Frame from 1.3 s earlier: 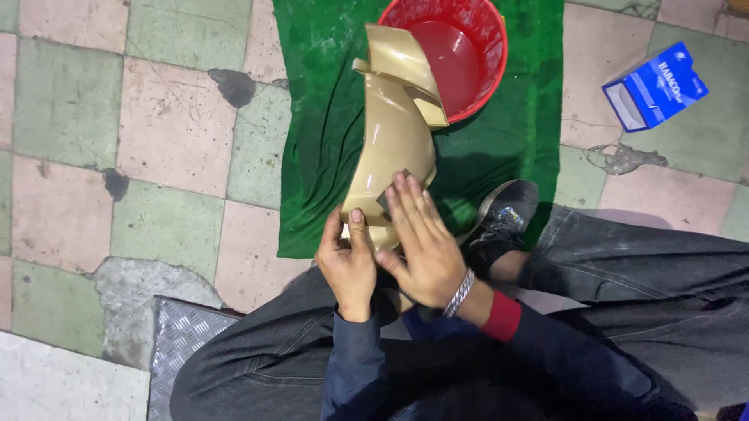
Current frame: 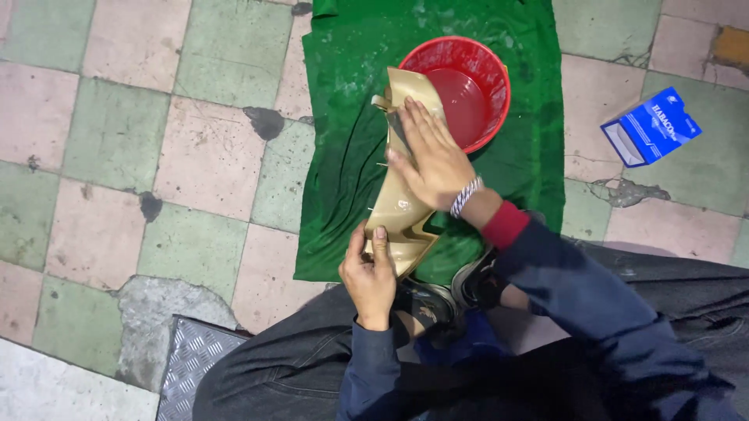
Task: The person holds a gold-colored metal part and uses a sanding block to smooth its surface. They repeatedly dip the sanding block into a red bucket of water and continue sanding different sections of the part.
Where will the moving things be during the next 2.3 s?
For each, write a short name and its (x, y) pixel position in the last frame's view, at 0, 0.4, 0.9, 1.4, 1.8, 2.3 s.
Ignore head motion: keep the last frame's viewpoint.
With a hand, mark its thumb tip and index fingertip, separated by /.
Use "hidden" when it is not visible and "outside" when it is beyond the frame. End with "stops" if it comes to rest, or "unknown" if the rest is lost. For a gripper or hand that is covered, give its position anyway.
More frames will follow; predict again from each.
gold-colored curved part: (404, 175) (403, 174) (404, 168) (455, 187) (468, 168) (471, 134)
dark gray sanding pad: (406, 126) (405, 160) (390, 179) (411, 240) (484, 156) (494, 147)
left hand: (378, 229)/(371, 221) (376, 230)/(369, 220) (369, 230)/(366, 220) (391, 218)/(395, 205) (480, 172)/(466, 140) (531, 182)/(509, 136)
right hand: (388, 157)/(399, 109) (402, 195)/(392, 144) (392, 212)/(380, 160) (452, 255)/(408, 178) (473, 209)/(497, 183) (516, 187)/(501, 192)

